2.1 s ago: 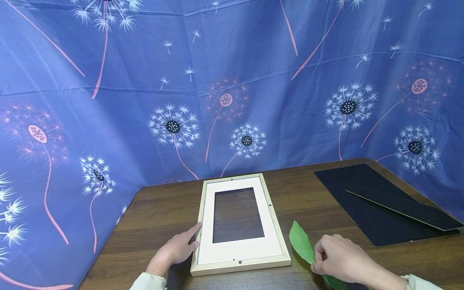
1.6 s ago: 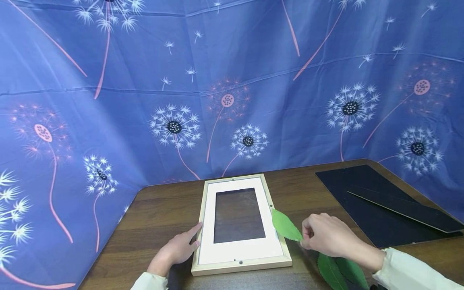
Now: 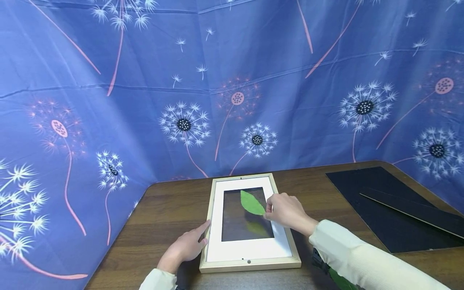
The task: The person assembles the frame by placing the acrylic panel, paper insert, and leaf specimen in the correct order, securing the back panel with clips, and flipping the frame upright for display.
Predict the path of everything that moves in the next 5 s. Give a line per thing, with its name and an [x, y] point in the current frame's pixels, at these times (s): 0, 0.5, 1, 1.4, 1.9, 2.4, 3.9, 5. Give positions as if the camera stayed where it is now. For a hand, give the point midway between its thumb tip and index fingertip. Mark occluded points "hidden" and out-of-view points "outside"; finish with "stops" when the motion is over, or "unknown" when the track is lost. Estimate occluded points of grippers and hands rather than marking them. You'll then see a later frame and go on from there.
light green leaf: [252, 203] [244, 202] [238, 204] [236, 206] stops
right hand: [272, 219] [265, 217] [256, 217] [253, 219] [252, 222] [252, 224] [269, 204] [307, 215]

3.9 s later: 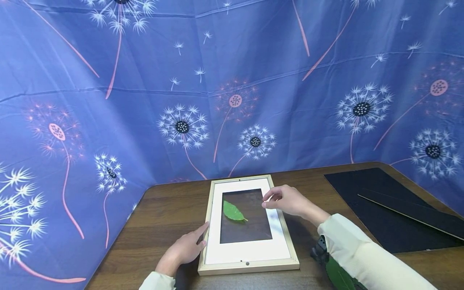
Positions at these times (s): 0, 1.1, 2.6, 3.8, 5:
right hand: [268, 206] [305, 216] [356, 258] unknown

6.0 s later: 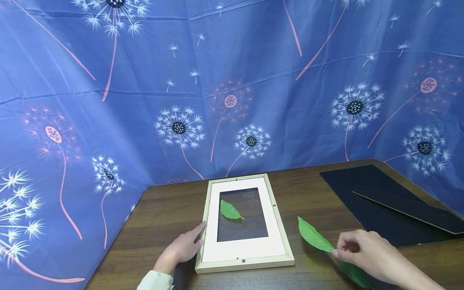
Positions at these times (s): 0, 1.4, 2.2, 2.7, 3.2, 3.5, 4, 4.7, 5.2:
light green leaf: [314, 236] [272, 200] [252, 196] [246, 198] [241, 201] stops
right hand: [344, 257] [295, 214] [272, 208] [265, 207] [261, 208] [261, 207] [260, 208] [259, 208] [260, 202]

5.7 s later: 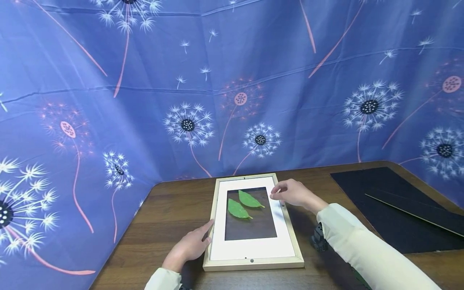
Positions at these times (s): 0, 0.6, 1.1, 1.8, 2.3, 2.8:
right hand: [276, 198] [296, 198] [313, 200] [337, 209] [357, 220] [374, 236]

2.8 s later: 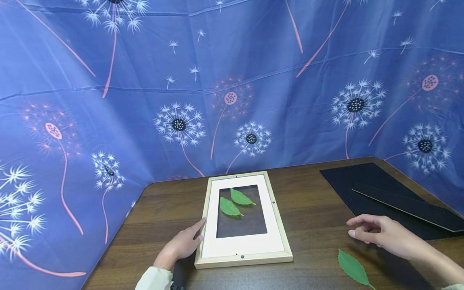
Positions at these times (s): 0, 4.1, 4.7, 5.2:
dark green leaf: [353, 267] [332, 235] [308, 220] [288, 214]
right hand: [358, 229] [355, 251] [330, 236] [308, 229]

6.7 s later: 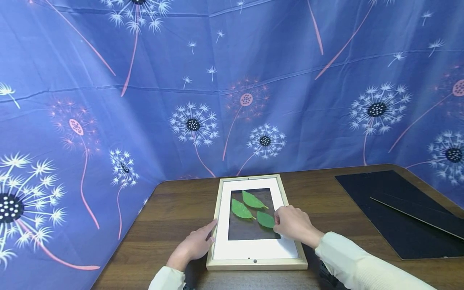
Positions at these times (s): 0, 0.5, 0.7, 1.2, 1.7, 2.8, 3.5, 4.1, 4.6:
dark green leaf: [265, 220] [264, 221] [292, 222] stops
wooden picture frame with white mat: [253, 218] [253, 218] [253, 218] [253, 218] [253, 219] [274, 219] [283, 220] stops
left hand: [219, 232] [219, 232] [219, 232] [219, 231] [218, 226] [237, 228] [246, 228] stops
right hand: [285, 231] [282, 232] [281, 228] [291, 209] [291, 210] [312, 212] [322, 212] stops

